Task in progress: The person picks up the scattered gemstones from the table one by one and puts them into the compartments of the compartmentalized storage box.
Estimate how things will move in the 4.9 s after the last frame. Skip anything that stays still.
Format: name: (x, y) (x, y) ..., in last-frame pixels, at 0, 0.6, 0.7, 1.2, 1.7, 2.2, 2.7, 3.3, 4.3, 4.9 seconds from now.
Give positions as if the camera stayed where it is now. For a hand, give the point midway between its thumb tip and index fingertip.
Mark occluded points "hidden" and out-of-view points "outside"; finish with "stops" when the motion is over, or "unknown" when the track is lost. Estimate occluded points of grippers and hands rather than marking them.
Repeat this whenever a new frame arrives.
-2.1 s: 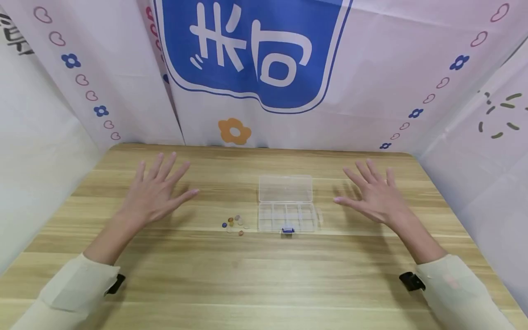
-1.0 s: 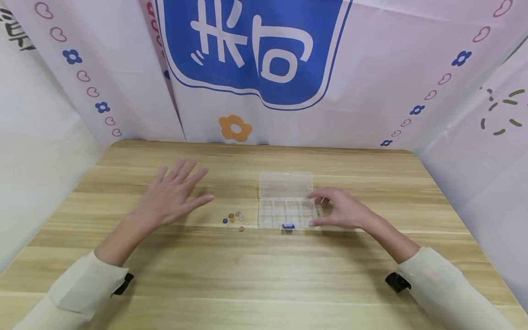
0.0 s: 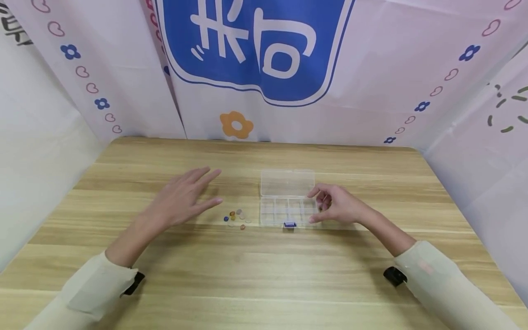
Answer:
small blue gemstone: (226, 218) (226, 218) (226, 218) (228, 219) (226, 220) (231, 213) (237, 208) (245, 202) (270, 196) (281, 195)
left hand: (213, 185) (220, 201) (220, 207) (220, 220) (218, 221) (223, 214) (229, 210) (238, 204) (262, 197) (275, 196)

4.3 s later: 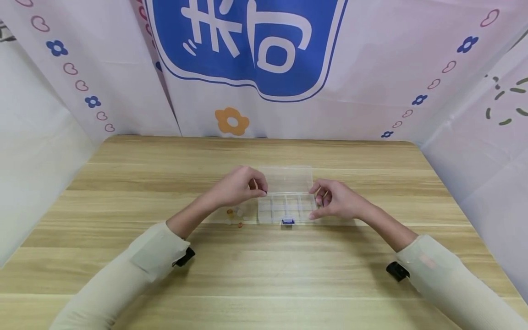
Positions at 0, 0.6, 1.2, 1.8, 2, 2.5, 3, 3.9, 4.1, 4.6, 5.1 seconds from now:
small blue gemstone: (266, 193) (278, 193) (285, 194) (291, 195) (294, 195) (300, 195) stops
left hand: (259, 195) (272, 194) (277, 196) (283, 196) (286, 197) (292, 196) (295, 195) (290, 196) (283, 197) (265, 202) (245, 200)

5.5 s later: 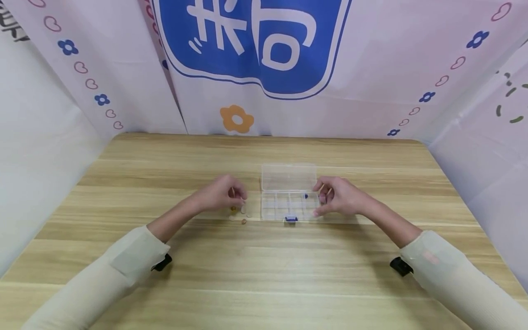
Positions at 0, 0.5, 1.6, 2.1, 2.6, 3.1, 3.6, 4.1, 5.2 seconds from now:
small amber-orange gemstone: (233, 208) (233, 208) (233, 207) (234, 204) (235, 200) (241, 197) (250, 195) (262, 196) (286, 198)
left hand: (237, 203) (228, 205) (225, 208) (226, 205) (227, 202) (234, 199) (242, 196) (254, 197) (278, 200)

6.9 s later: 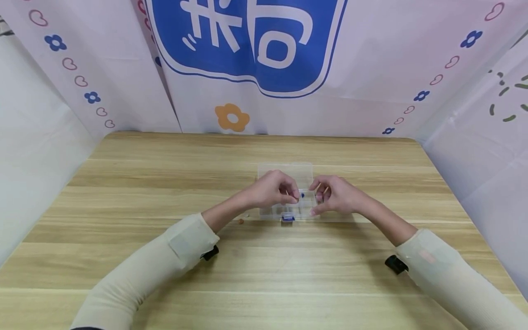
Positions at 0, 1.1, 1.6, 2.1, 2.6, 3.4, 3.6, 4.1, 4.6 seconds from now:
left hand: (289, 202) (295, 204) (297, 203) (297, 201) (278, 202) (239, 190) (234, 193) (231, 205) (230, 202)

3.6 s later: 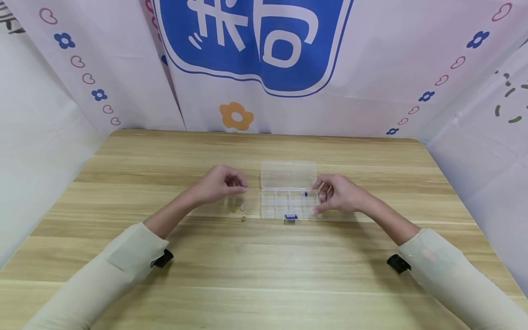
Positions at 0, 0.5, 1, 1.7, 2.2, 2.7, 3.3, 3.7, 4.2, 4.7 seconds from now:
small pale lilac gemstone: (239, 204) (241, 203) (240, 201) (242, 195) (246, 193) (255, 190) (265, 189) (271, 190) (276, 190) (278, 190)
left hand: (238, 191) (234, 203) (234, 200) (236, 196) (240, 194) (247, 192) (258, 191) (264, 192) (268, 192) (271, 192)

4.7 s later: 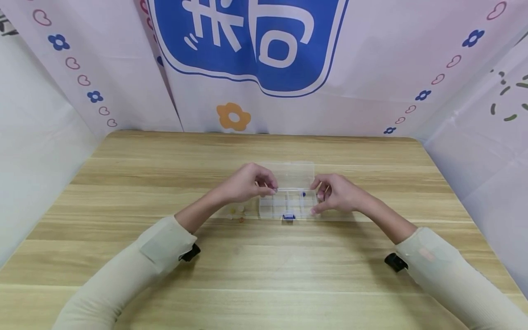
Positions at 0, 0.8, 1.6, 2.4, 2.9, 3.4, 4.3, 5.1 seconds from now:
small pale lilac gemstone: (276, 191) (284, 191) (287, 191) (292, 191) (295, 192) hidden hidden hidden
left hand: (268, 192) (277, 193) (280, 193) (284, 192) (287, 193) (285, 191) (254, 196) (242, 199)

